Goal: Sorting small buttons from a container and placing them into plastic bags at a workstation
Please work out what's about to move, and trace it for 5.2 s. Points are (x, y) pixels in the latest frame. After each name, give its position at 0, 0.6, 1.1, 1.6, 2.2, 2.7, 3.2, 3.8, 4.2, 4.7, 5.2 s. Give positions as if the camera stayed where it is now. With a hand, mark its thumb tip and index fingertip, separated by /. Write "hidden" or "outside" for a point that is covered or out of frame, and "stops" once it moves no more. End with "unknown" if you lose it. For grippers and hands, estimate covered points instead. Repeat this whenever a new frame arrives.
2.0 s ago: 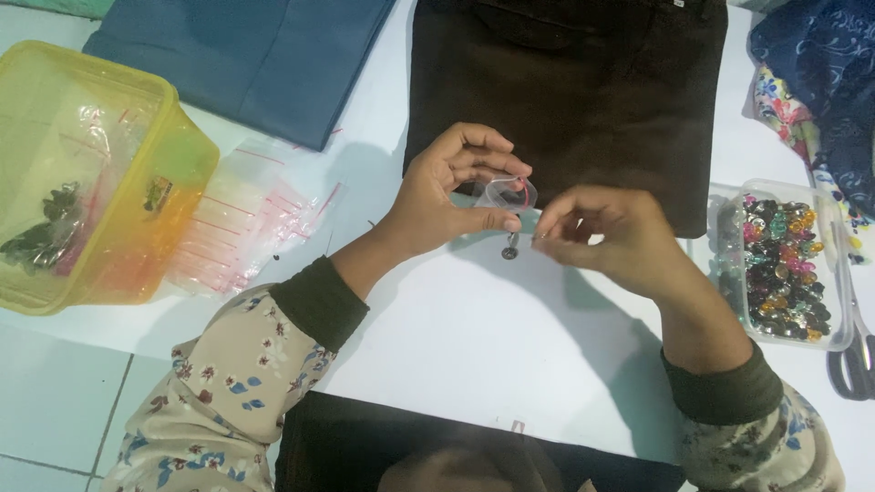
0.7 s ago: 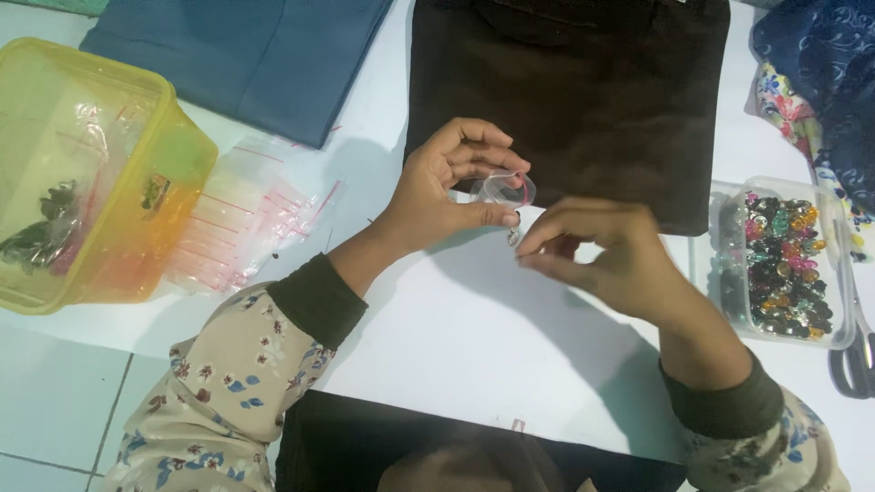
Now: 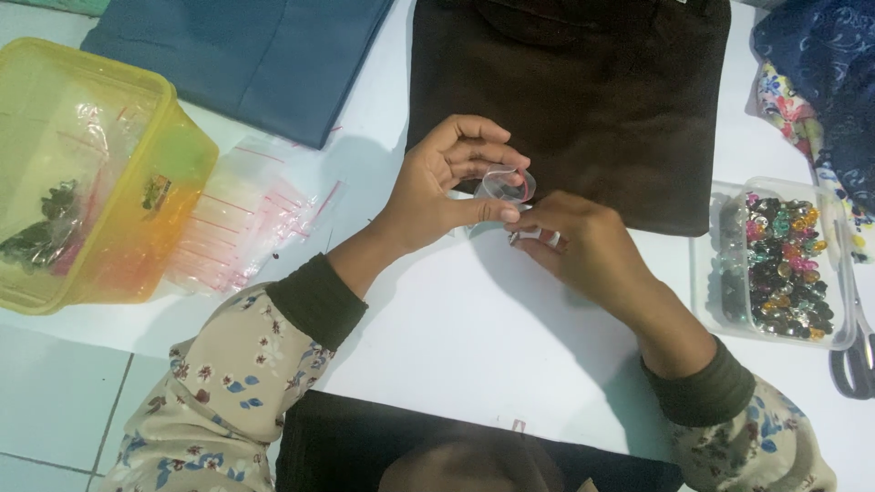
small clear zip bag: (502, 194) (502, 195) (512, 207) (501, 197) (514, 216) (500, 199) (499, 199) (497, 216) (496, 207) (312, 241) outside
dark metallic button: hidden (515, 228) (517, 231) (518, 234) (548, 206) hidden hidden hidden hidden hidden hidden
left hand: (518, 220)/(505, 140) (519, 224)/(506, 142) (526, 240)/(520, 155) (516, 223)/(505, 141) (530, 252)/(529, 163) (518, 224)/(508, 141) (516, 222)/(505, 141) (516, 220)/(515, 150) (505, 200)/(507, 174) (279, 203)/(294, 200) outside
right hand: (521, 241)/(512, 227) (540, 257)/(535, 244) (565, 196)/(575, 179) (526, 241)/(520, 225) (561, 212)/(567, 193) (525, 220)/(521, 205) (531, 218)/(525, 207) (531, 226)/(524, 201) (504, 208)/(514, 192) (314, 211)/(315, 202) outside

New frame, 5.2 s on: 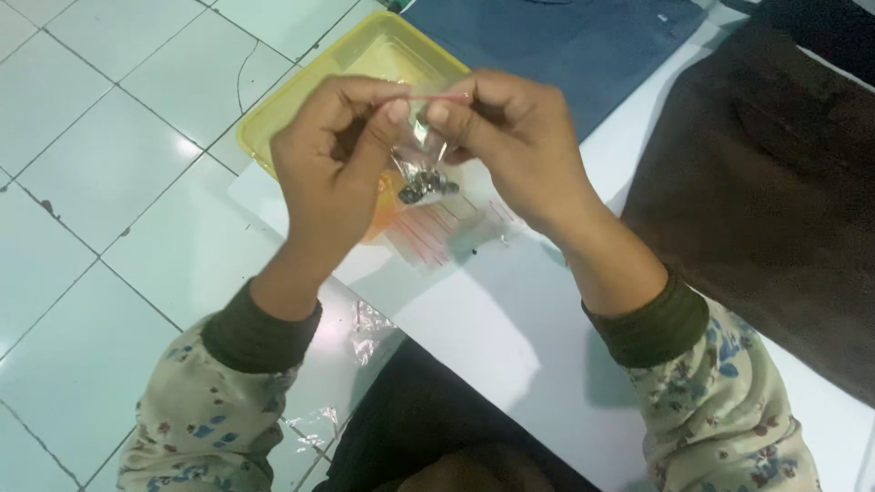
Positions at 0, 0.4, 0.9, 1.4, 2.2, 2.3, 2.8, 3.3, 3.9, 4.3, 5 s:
small clear zip bag: (427, 148) (356, 62) (345, 82) (351, 117) hidden hidden hidden hidden hidden hidden hidden
left hand: (400, 106)/(402, 96) (314, 21)/(318, 28) (354, 129)/(314, 22) (328, 117)/(327, 100) (386, 146)/(389, 119) (456, 188)/(462, 171) (793, 384)/(817, 403) outside outside outside outside
right hand: (432, 109)/(430, 119) (364, 104)/(367, 81) (349, 71)/(358, 51) (367, 114)/(374, 69) (428, 120)/(413, 104) (492, 173)/(478, 160) outside outside outside outside outside

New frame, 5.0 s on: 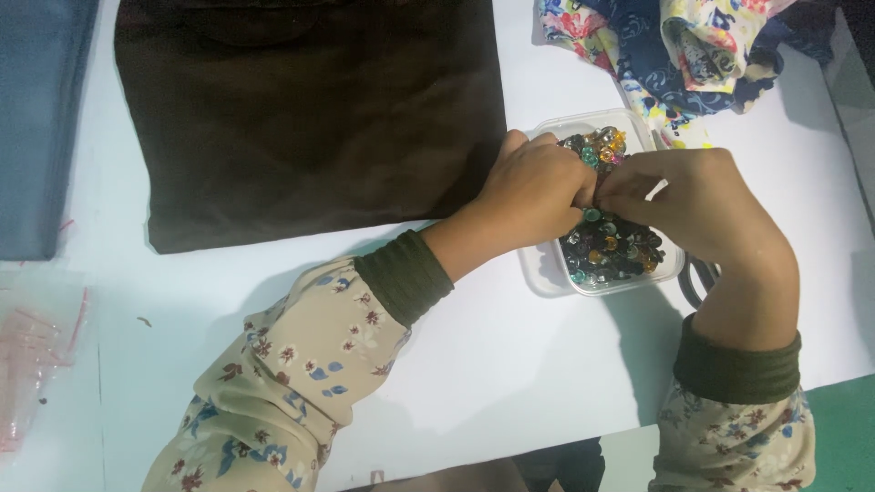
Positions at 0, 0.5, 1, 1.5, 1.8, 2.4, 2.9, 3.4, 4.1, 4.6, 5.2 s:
shiny gray button: hidden hidden hidden hidden (406, 250) (313, 243) stops
shiny gray button: hidden hidden hidden (521, 224) (427, 244) (335, 235) (344, 237) (329, 240) stops
left hand: (558, 206)/(571, 217) (588, 190)/(581, 199) (583, 190)/(581, 196) (510, 237)/(506, 223) (393, 266)/(387, 257) (290, 265)/(286, 230) (305, 268)/(296, 243) (531, 246)/(545, 248) (534, 161)/(541, 179) (547, 171)/(572, 178) (561, 179)/(574, 172)
right hand: (609, 207)/(603, 200) (613, 202)/(619, 194) (602, 200)/(613, 193) (521, 218)/(519, 225) (410, 256)/(411, 239) (320, 254)/(314, 242) (335, 250)/(322, 239) (570, 193)/(564, 185) (593, 206)/(592, 199) (619, 171)/(613, 171) (604, 186)/(590, 175)

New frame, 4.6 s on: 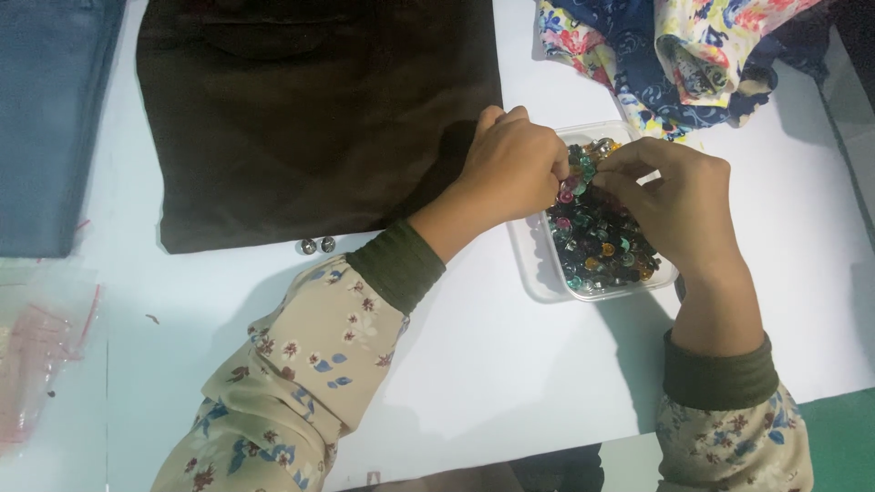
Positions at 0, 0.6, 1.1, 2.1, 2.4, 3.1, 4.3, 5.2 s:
shiny gray button: hidden hidden hidden (320, 247) (327, 254) (314, 255) (314, 265) (314, 265)
shiny gray button: hidden hidden hidden (355, 242) (346, 246) (343, 244) (333, 260) (333, 260)
left hand: (538, 177)/(563, 184) (552, 185)/(565, 179) (563, 170)/(565, 185) (288, 271)/(277, 272) (294, 272)/(289, 272) (294, 273)/(282, 272) (562, 174)/(575, 186) (565, 174)/(607, 153)
right hand: (607, 177)/(601, 177) (594, 192)/(580, 182) (590, 187)/(582, 179) (335, 252)/(332, 247) (326, 254)/(320, 248) (333, 260)/(319, 251) (619, 191)/(600, 177) (611, 189)/(590, 170)

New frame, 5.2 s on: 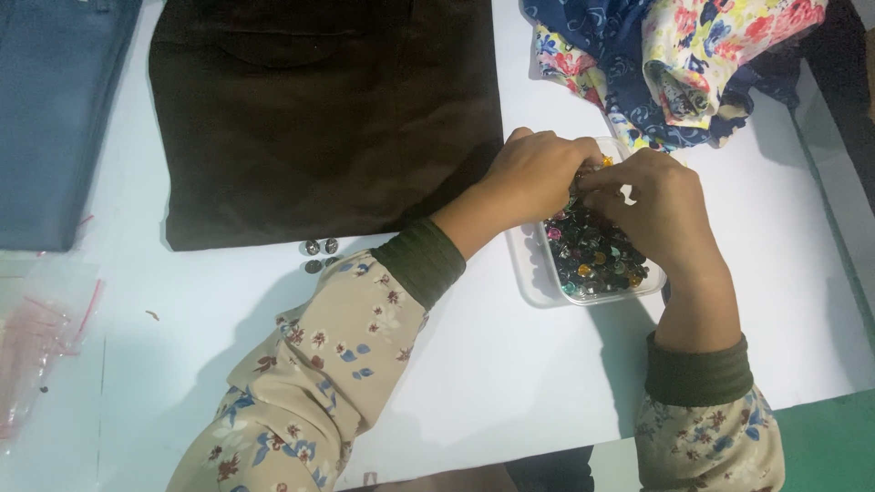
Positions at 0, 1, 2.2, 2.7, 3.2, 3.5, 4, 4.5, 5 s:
shiny gray button: hidden hidden hidden hidden hidden hidden hidden (592, 173) (323, 263)
shiny gray button: hidden hidden (618, 178) (619, 176) (618, 177) (619, 179) (621, 179) (604, 181) (373, 287)
left hand: (556, 186)/(595, 167) (539, 176)/(550, 191) (548, 196)/(556, 207) (544, 191)/(561, 202) (542, 196)/(547, 206) (544, 186)/(548, 206) (582, 187)/(585, 189) (586, 171)/(592, 167) (319, 268)/(323, 257)
right hand: (599, 201)/(580, 182) (599, 202)/(588, 196) (627, 180)/(636, 183) (629, 178)/(643, 178) (629, 176)/(643, 176) (624, 182)/(635, 182) (628, 181)/(638, 180) (610, 184)/(617, 184) (395, 291)/(393, 278)

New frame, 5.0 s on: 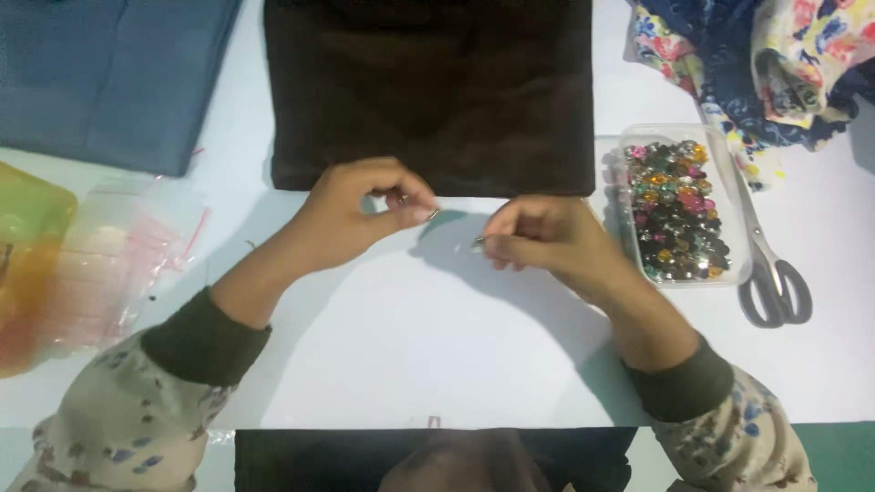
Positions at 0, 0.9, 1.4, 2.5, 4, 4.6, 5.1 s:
shiny gray button: (432, 215) (403, 233) (401, 236) hidden hidden hidden hidden
shiny gray button: (480, 242) (415, 231) (418, 233) hidden hidden hidden hidden
left hand: (428, 219)/(432, 209) (393, 234)/(397, 228) (397, 224)/(399, 219) (650, 157)/(657, 176) (647, 162)/(688, 161) (646, 189)/(662, 195) (655, 240)/(666, 231)
right hand: (491, 252)/(489, 239) (433, 233)/(431, 229) (443, 237)/(444, 232) (713, 163)/(701, 147) (710, 187)/(702, 165) (724, 192)/(719, 160) (711, 264)/(689, 224)

